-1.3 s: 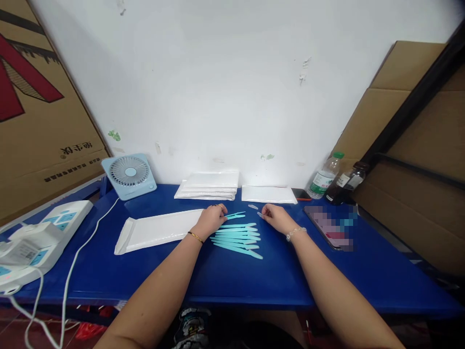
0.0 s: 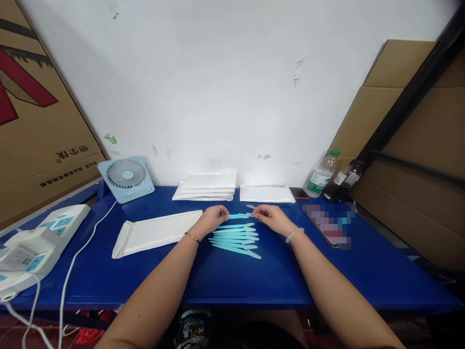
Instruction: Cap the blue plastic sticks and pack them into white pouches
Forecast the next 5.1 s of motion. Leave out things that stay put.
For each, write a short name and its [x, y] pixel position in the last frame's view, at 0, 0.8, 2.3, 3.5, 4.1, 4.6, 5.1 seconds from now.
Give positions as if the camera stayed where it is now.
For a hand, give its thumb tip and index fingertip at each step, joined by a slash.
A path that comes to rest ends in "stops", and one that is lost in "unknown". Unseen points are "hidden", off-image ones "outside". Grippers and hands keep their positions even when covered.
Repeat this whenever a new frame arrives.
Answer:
white pouch: [158, 233] [158, 233] [158, 233] [158, 233] [158, 233] [170, 232] [203, 225]
bunch of blue plastic sticks: [235, 239] [235, 239] [235, 239] [251, 237] [257, 244] [288, 257] [277, 262]
left hand: [228, 218]/[228, 218] [228, 218]/[229, 215] [233, 220]/[230, 214] [242, 247]/[240, 239] [262, 252]/[255, 234] [175, 231]/[174, 211] [195, 220]/[194, 211]
right hand: [255, 215]/[254, 217] [254, 209]/[250, 205] [248, 215]/[253, 210] [252, 252]/[246, 228] [238, 263]/[237, 232] [271, 248]/[270, 242] [256, 268]/[260, 245]

